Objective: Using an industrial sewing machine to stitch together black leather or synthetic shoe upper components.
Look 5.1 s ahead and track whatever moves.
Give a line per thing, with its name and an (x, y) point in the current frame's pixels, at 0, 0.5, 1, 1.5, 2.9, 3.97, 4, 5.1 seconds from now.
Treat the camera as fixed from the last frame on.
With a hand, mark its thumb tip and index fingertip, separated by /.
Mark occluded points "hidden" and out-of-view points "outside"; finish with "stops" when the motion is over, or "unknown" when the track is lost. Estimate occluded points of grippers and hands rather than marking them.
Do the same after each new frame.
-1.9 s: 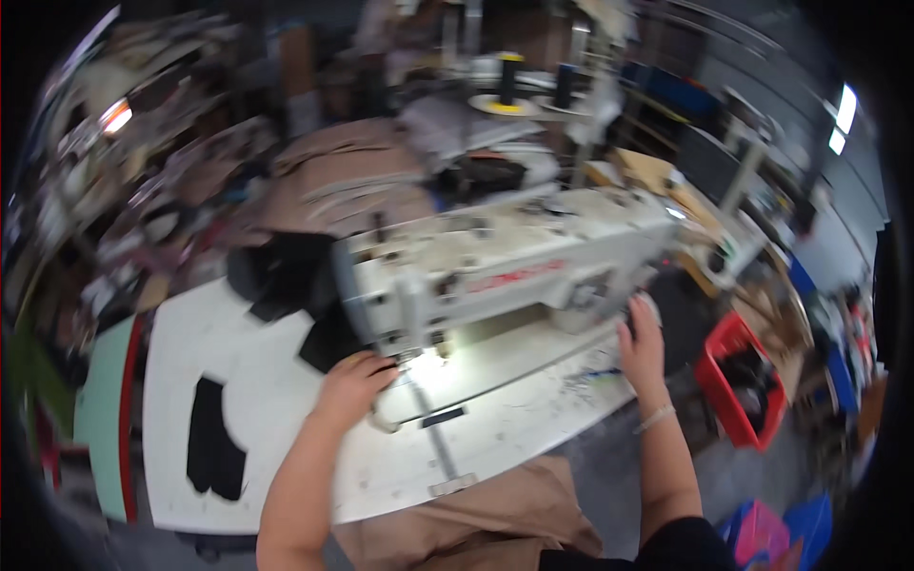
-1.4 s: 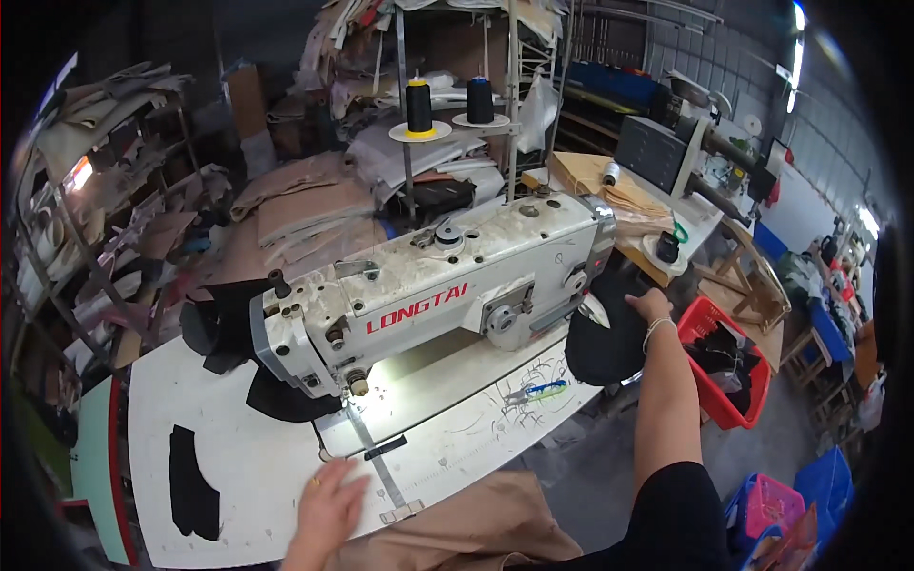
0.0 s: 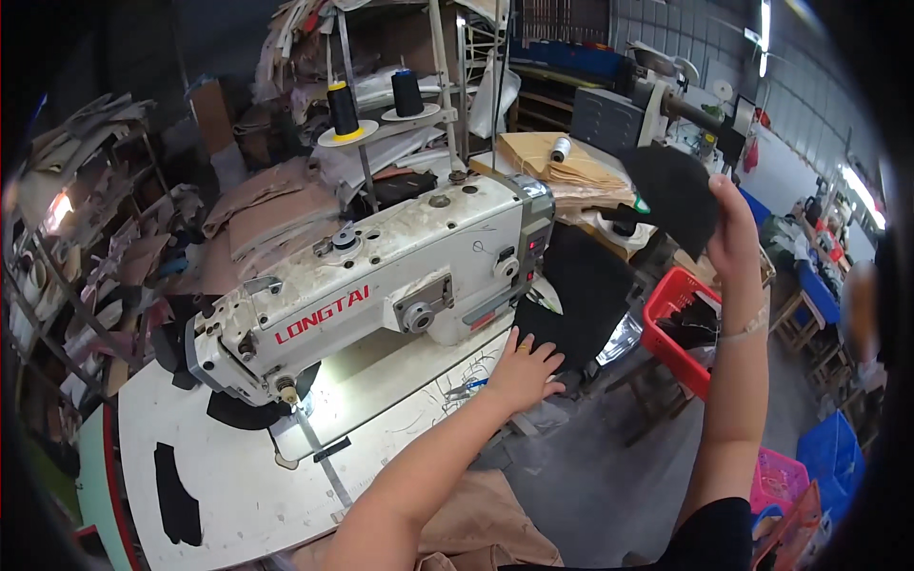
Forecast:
large curved black shoe upper: (674, 193) (395, 545) outside outside outside (324, 494) (323, 489) (299, 475)
small black side panel: (176, 497) (176, 497) (176, 497) (176, 497) (163, 480) (291, 438) (292, 435) (305, 447)
left hand: (561, 386)/(560, 354) (412, 440)/(435, 416) (431, 547)/(435, 529) (385, 543)/(381, 528) (177, 494)/(169, 490) (298, 451)/(270, 419) (299, 446)/(273, 414) (293, 419)/(287, 418)
right hand: (714, 182)/(706, 181) outside/(412, 569) (379, 537)/(363, 539) (402, 548)/(401, 536) (371, 535)/(364, 529) (332, 412)/(338, 397) (331, 411)/(338, 395) (315, 407)/(337, 374)

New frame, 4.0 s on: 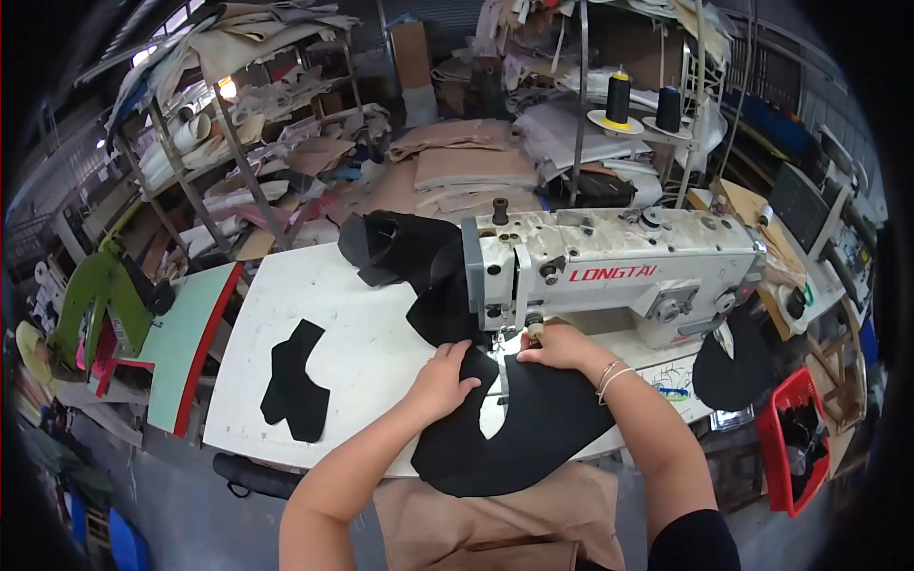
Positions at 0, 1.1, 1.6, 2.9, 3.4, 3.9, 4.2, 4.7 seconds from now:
large curved black shoe upper: (528, 428) (511, 425) (512, 422) (522, 407) (520, 406) (527, 390) (528, 390) (535, 390)
left hand: (474, 380)/(462, 340) (478, 353)/(468, 349) (476, 348)/(469, 346) (482, 347)/(471, 335) (481, 352)/(471, 336) (520, 458)/(519, 423) (509, 449)/(525, 420) (487, 382)/(491, 367)
right hand: (519, 360)/(528, 348) (509, 351)/(535, 330) (508, 348)/(534, 323) (685, 339)/(698, 327) (668, 353)/(688, 338) (553, 475)/(535, 448) (549, 461)/(537, 446) (525, 450)/(515, 434)

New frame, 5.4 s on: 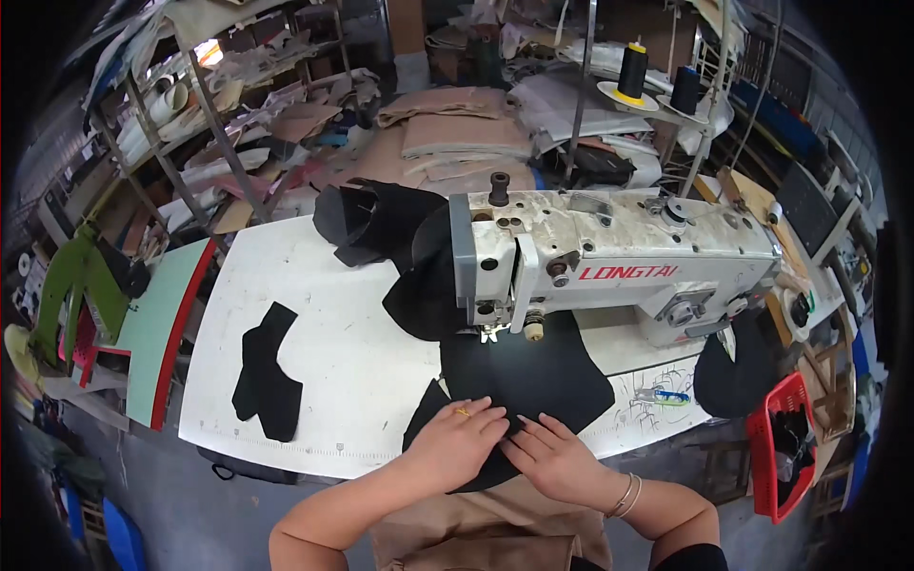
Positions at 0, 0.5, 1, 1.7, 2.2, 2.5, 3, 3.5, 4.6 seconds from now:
large curved black shoe upper: (526, 385) (534, 387) (526, 380) (525, 378) (513, 372) (506, 364) (492, 370) (484, 378) (504, 382)
small black side panel: (464, 368) (466, 359) (463, 365) (463, 359) (462, 349) (460, 340) (459, 327) stops
left hand: (489, 439)/(501, 422) (471, 409)/(484, 389) (479, 428)/(494, 410) (462, 422)/(482, 406) (457, 400)/(477, 387) (457, 387)/(476, 376) (460, 375)/(483, 364) (461, 369)/(482, 357) (463, 363)/(475, 353)
right hand: (526, 463)/(510, 443) (528, 460)/(514, 440) (527, 451)/(512, 432) (515, 454)/(495, 435) (509, 429)/(493, 414) (509, 415)/(493, 401) (514, 398)/(505, 385) (515, 387)/(506, 377) (542, 397)/(531, 382)

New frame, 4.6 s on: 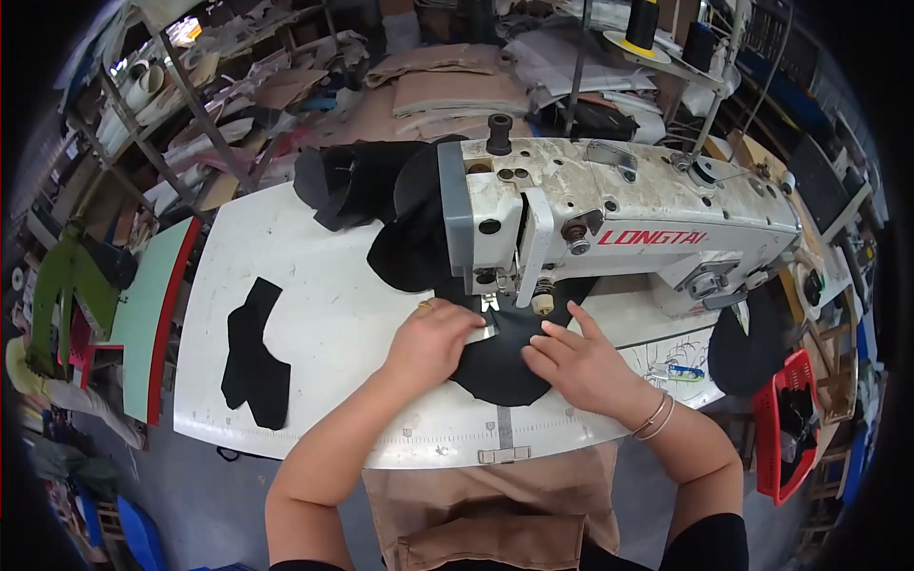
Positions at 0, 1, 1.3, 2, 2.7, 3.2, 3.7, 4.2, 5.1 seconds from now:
large curved black shoe upper: (507, 354) (498, 349) (491, 342) (480, 333) (485, 337) (490, 336) (492, 333) (495, 330) (487, 322)
left hand: (462, 333)/(474, 322) (473, 346)/(486, 335) (465, 335)/(480, 327) (459, 316)/(475, 309) (461, 315)/(476, 305) (469, 313)/(482, 304) (464, 313)/(477, 305) (463, 315)/(474, 307) (460, 301)/(440, 262)
right hand: (549, 370)/(536, 354) (530, 374)/(508, 353) (525, 366)/(506, 342) (523, 349)/(503, 329) (529, 342)/(504, 325) (538, 344)/(512, 325) (795, 215)/(784, 215) (787, 207)/(777, 202) (554, 266)/(565, 245)

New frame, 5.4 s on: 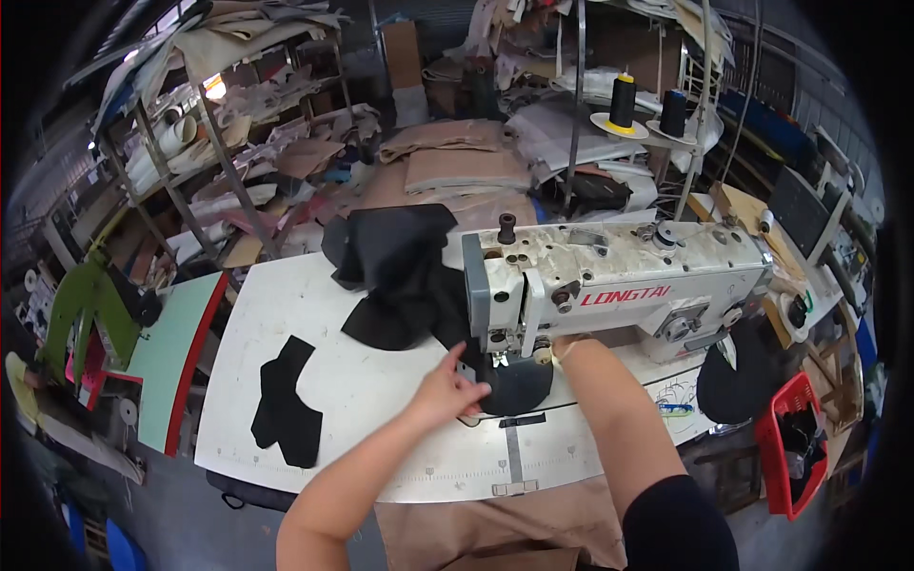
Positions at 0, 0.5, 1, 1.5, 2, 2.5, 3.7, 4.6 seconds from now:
large curved black shoe upper: (500, 371) (470, 353) (462, 342) (451, 340) (447, 335) (440, 332) stops
chain of stitched black shoe uppers: (388, 271) (368, 291) stops
left hand: (484, 391)/(459, 349) (492, 399)/(500, 366) (462, 392)/(477, 370) (468, 364)/(474, 354) (477, 375)/(482, 363) (484, 379)/(481, 369) (491, 393)/(492, 384) (479, 375)/(481, 365)
right hand: (547, 326)/(554, 304) (553, 398)/(552, 365) (555, 389)/(554, 387) (542, 384)/(532, 380) (521, 396)/(503, 387) (529, 367)/(527, 362) (509, 391)/(505, 382) (516, 411)/(497, 399)

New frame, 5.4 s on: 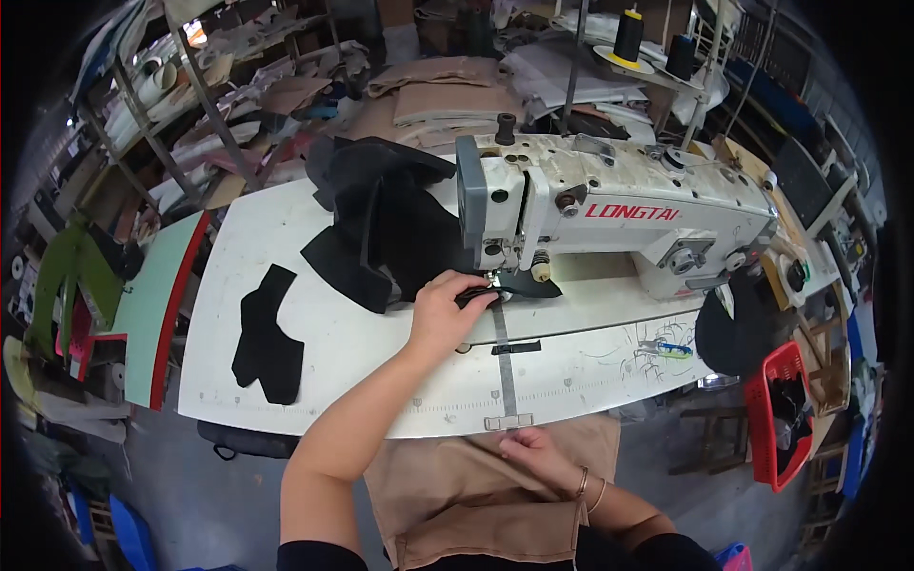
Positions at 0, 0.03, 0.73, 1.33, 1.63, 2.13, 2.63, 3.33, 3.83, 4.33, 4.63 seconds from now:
left hand: (489, 297)/(484, 283) (488, 298)/(484, 282) (488, 317)/(488, 299) (477, 327)/(481, 315) (479, 345)/(485, 331) (477, 346)/(490, 328) (484, 345)/(489, 334) (483, 345)/(487, 336) (476, 341)/(487, 333) (477, 332)/(488, 323) (470, 330)/(486, 319)
right hand: (501, 445)/(502, 447) (500, 442)/(499, 445) (513, 328)/(513, 304) (533, 326)/(519, 320) (527, 337)/(510, 330) (525, 339)/(507, 328) (519, 341)/(509, 336) (521, 343)/(511, 338) (518, 336)/(510, 331) (519, 327)/(508, 319) (520, 320)/(511, 312)

